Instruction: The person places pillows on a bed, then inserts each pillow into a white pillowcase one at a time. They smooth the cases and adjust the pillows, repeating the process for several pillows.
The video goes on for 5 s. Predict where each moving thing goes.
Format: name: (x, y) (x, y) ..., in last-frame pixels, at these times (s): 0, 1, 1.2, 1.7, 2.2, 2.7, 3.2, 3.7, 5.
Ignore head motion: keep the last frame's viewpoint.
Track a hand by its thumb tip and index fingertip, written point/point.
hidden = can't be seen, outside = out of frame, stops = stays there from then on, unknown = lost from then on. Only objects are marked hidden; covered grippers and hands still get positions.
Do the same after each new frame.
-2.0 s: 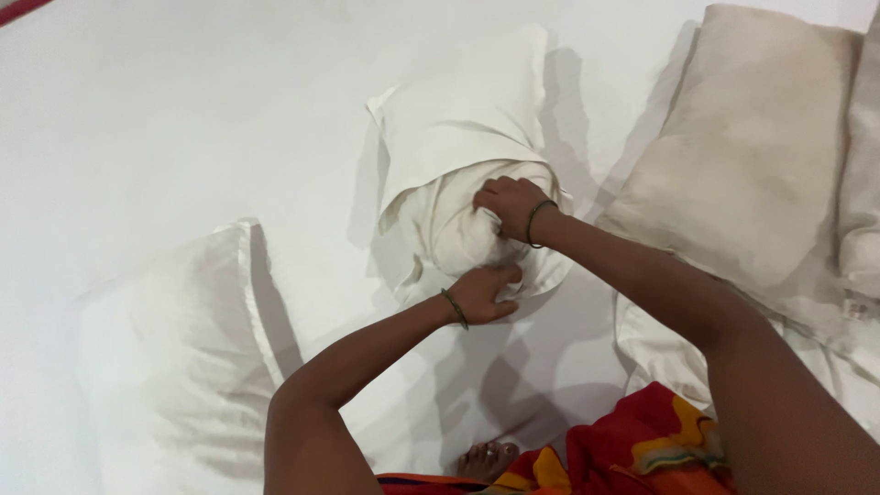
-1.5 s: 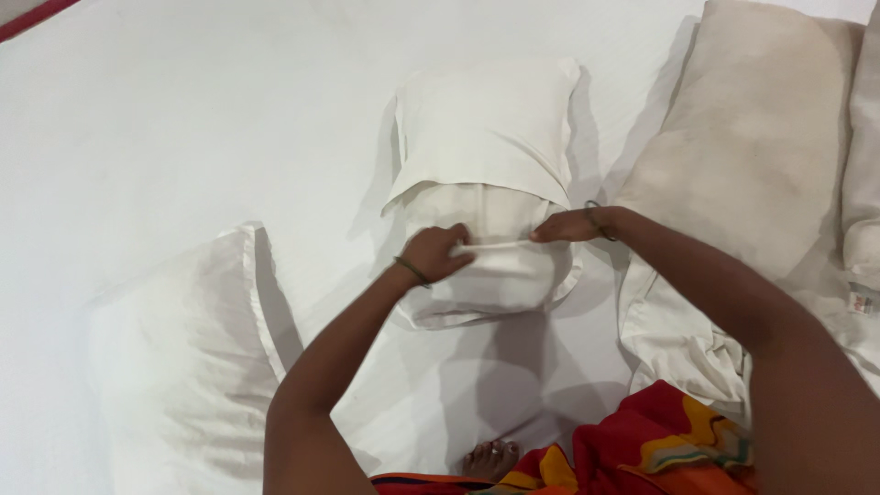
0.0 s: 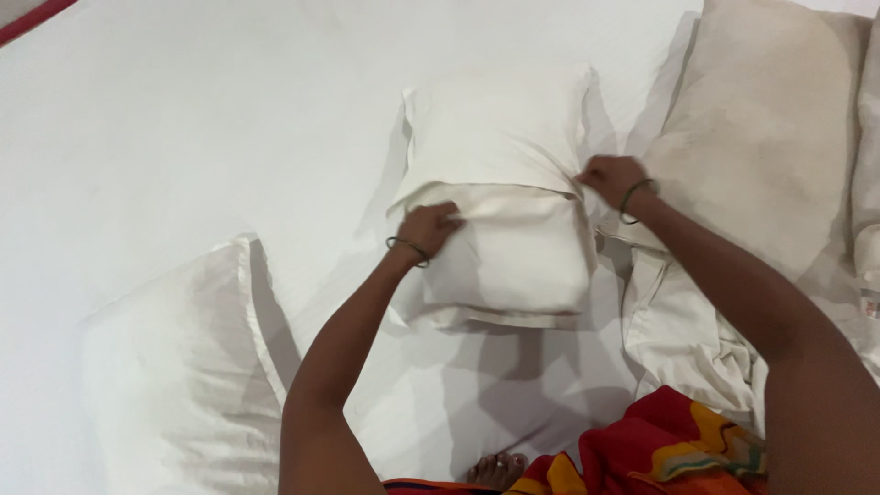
pillow in white pillowcase: (498, 199) (449, 105) (469, 190) (458, 196) (462, 226) (350, 224) (161, 353) (181, 330) (181, 330)
white pillowcase: (677, 323) (677, 323) (677, 323) (677, 323) (677, 323) (677, 323) (677, 323) (677, 323) (626, 328)
left hand: (461, 222)/(455, 210) (515, 242)/(499, 224) (512, 301)/(508, 290) (452, 271)/(433, 272) (415, 256)/(420, 274) (316, 281)/(303, 282) (244, 367)/(252, 373) (344, 304)/(348, 300) (572, 272)/(570, 272)
right hand: (571, 181)/(583, 184) (526, 219)/(492, 197) (543, 283)/(532, 270) (568, 236)/(586, 219) (544, 236)/(581, 216) (463, 236)/(478, 201) (319, 353)/(302, 316) (361, 344)/(332, 303) (585, 263)/(582, 259)

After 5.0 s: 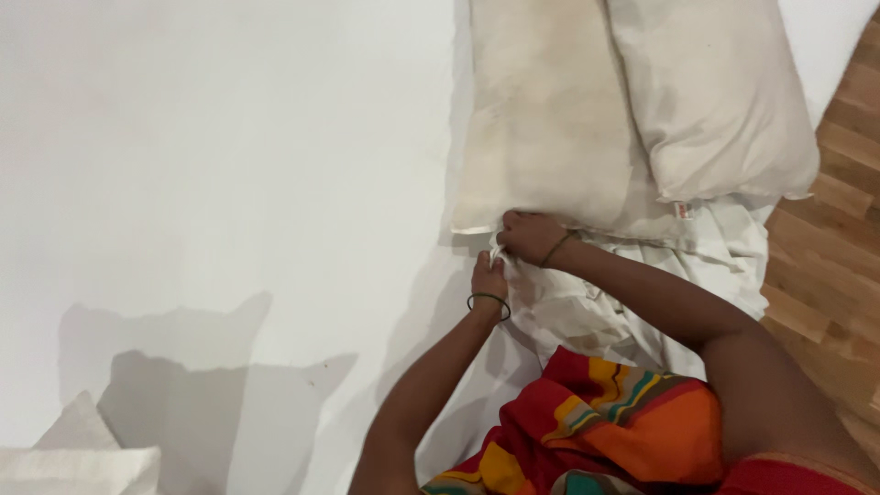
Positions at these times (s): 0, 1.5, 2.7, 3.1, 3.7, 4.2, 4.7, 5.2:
white pillowcase: (564, 300) (370, 210) (379, 194) (348, 236) (162, 361) (307, 353) (339, 220) (105, 62)
crumpled white pillowcase: (708, 261) (708, 261) (609, 278) (539, 338) stops
left hand: (500, 259)/(499, 258) (216, 187)/(212, 161) (217, 182)/(234, 180) (198, 157)/(209, 146) (131, 152)/(177, 107) (350, 266)/(362, 218) (270, 169)/(265, 173) (163, 56)/(82, 21)
right hand: (509, 249)/(505, 246) (409, 123)/(416, 113) (582, 180)/(577, 158) (514, 174)/(510, 139) (402, 137)/(390, 112) (422, 217)/(399, 191) (439, 108)/(449, 97) outside

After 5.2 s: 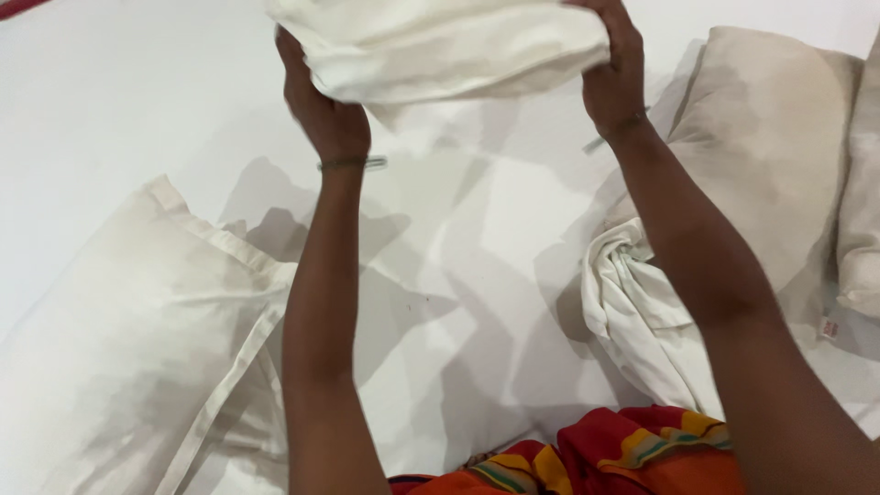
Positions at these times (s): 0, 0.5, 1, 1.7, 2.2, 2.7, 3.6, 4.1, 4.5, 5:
white pillowcase: (454, 48) (460, 192) (461, 232) (441, 239) (489, 224) (446, 183) (446, 183) (446, 183) (408, 227) (393, 177)
stained beige pillow: (763, 165) (763, 165) (763, 165) (682, 168) (697, 149) (557, 229) (568, 257) (571, 242) (556, 258) (520, 247)
left hand: (347, 64)/(304, 27) (403, 310)/(405, 310) (412, 402)/(409, 388) (561, 326)/(558, 295) (530, 212)/(550, 219) (441, 256)/(460, 261) (561, 313)/(550, 296) (520, 277)/(519, 264) (405, 272)/(402, 276) (386, 280)/(387, 268)
right hand: (585, 48)/(569, 18) (565, 292)/(553, 266) (608, 355)/(590, 327) (597, 257)/(598, 214) (668, 194)/(672, 155) (576, 220)/(614, 194) (530, 279)/(569, 244) (580, 252)/(595, 247) (595, 277)/(593, 260) (583, 292)/(563, 259)

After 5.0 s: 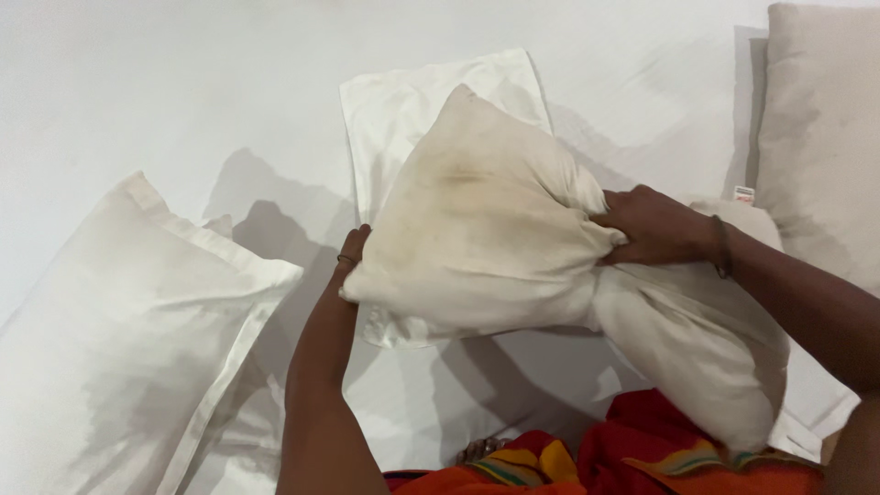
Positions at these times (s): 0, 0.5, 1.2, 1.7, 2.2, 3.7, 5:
white pillowcase: (392, 138) (464, 155) (474, 162) (565, 184) (471, 207) (525, 135) (529, 92)
stained beige pillow: (577, 261) (590, 332) (580, 279) (578, 297) (592, 289) (591, 250) (530, 198)
left hand: (383, 243)/(383, 231) (381, 211)/(407, 185) (455, 241)/(484, 206) (491, 257)/(520, 240) (534, 159)/(511, 120) (541, 233)/(532, 232) (480, 245)/(479, 233)
right hand: (598, 265)/(577, 229) (591, 331)/(562, 297) (571, 220)/(579, 207) (566, 244)/(576, 218) (546, 265)/(544, 244) (615, 138)/(616, 129) (515, 161)/(531, 134)

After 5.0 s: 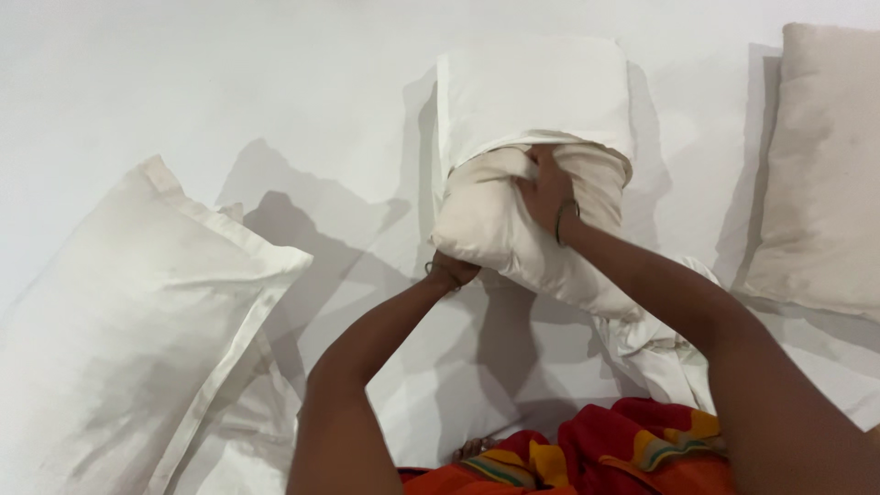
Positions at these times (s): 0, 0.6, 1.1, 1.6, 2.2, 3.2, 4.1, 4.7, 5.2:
white pillowcase: (529, 103) (511, 102) (518, 101) (515, 111) (509, 118) (517, 111) (494, 111) (505, 143) (495, 157)
stained beige pillow: (529, 213) (516, 193) (517, 191) (517, 200) (519, 204) (515, 200) (484, 193) (475, 217) (475, 218)
left hand: (481, 258)/(480, 247) (460, 281)/(472, 263) (436, 255)/(440, 241) (453, 228)/(452, 220) (465, 281)/(463, 281) (511, 330)/(524, 306) (544, 311)/(533, 295) (501, 310)/(501, 308) (464, 259)/(455, 253)
right hand: (515, 177)/(530, 152) (525, 181)/(523, 149) (520, 179)/(516, 155) (518, 209)/(497, 167) (487, 262)/(473, 251) (552, 240)/(538, 211) (484, 235)/(486, 205) (504, 301)/(490, 295) (510, 270)/(510, 267)

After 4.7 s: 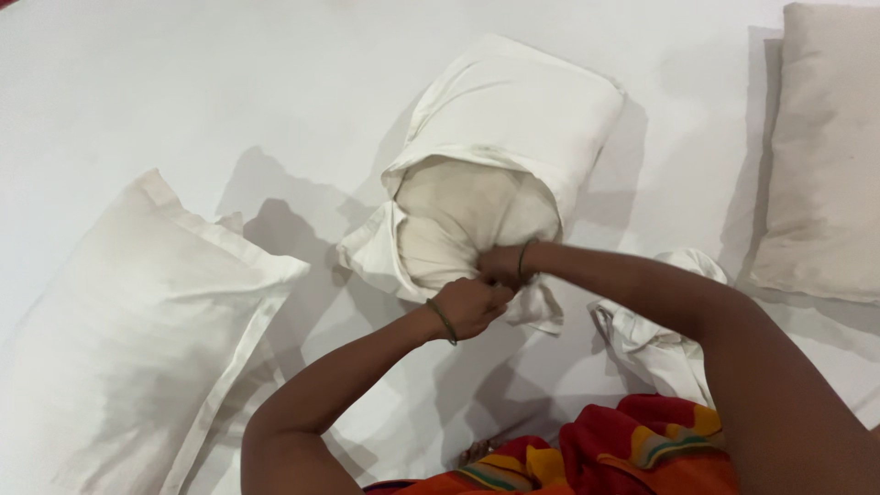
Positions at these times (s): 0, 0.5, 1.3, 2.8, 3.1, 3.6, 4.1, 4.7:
white pillowcase: (502, 138) (492, 152) (501, 169) (513, 140) (532, 244) (541, 254) (515, 251) (506, 232)
stained beige pillow: (474, 213) (474, 215) (484, 253) hidden hidden hidden hidden hidden
left hand: (499, 308)/(500, 306) (462, 257)/(454, 250) (466, 242)/(461, 215) (327, 185)/(340, 171) (359, 203)/(352, 209) (403, 207)/(389, 210) (329, 216)/(326, 224) (413, 215)/(400, 197)
right hand: (505, 298)/(491, 291) (511, 266)/(512, 262) (506, 235)/(506, 199) (574, 69)/(567, 36) (503, 135)/(506, 85) (566, 189)/(573, 162) (649, 184)/(640, 209) (650, 194)/(652, 199)

